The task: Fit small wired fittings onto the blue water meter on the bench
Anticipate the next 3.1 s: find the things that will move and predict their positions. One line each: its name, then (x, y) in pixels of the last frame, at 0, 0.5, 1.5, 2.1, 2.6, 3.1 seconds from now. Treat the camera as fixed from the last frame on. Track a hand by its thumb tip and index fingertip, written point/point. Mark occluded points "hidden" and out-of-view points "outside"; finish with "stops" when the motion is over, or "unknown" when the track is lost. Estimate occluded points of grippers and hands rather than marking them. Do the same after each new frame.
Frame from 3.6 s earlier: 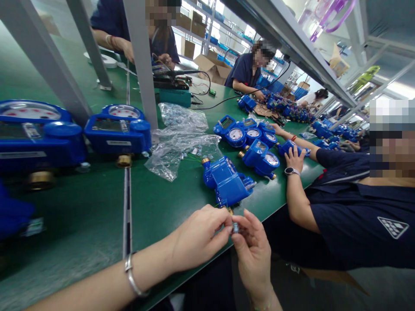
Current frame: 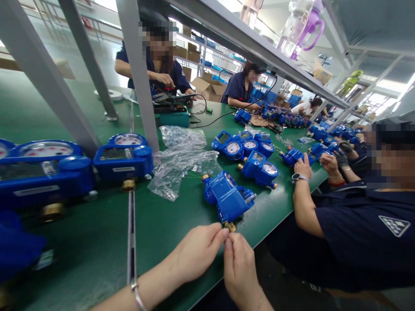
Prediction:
blue water meter: (227, 196) (227, 196) (227, 196) (230, 200) stops
small pale blue wired seal: (228, 233) (226, 233) (225, 230) (239, 237) (237, 237) (239, 232)
left hand: (227, 230)/(220, 248) (227, 227)/(218, 245) (227, 222)/(222, 239) (241, 228)/(234, 243) (245, 224)/(237, 240) (245, 222)/(233, 237)
right hand: (229, 246)/(222, 246) (227, 245)/(221, 241) (225, 237)/(221, 242) (253, 219)/(250, 219) (239, 240)/(236, 237) (240, 240)/(239, 232)

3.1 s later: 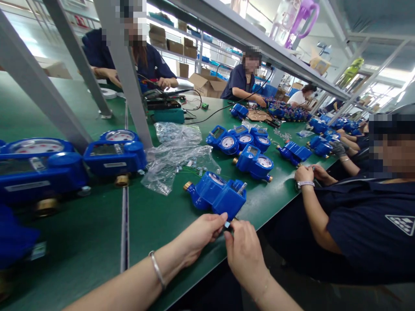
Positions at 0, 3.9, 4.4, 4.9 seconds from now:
blue water meter: (218, 195) (65, 209) stops
blue water meter: (254, 163) (256, 176) (237, 192) (212, 213)
small pale blue wired seal: (228, 225) hidden (123, 218) (123, 218)
right hand: (229, 232)/(228, 225) (259, 185)/(272, 171) (203, 227)/(190, 195) (202, 159)/(203, 158)

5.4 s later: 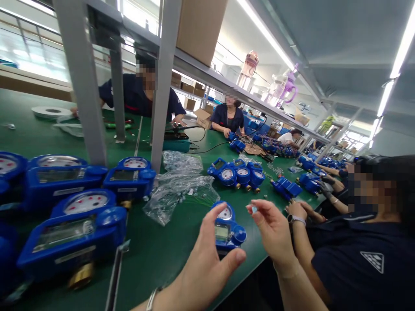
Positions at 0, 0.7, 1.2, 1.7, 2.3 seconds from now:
left hand: (241, 253)/(225, 212) (216, 310)/outside (241, 279)/(241, 270) (242, 269)/(243, 265) (243, 268)/(244, 269)
right hand: (254, 215)/(252, 205) outside/(215, 310) (262, 271)/(261, 267) (253, 261)/(251, 260) (252, 263)/(250, 261)

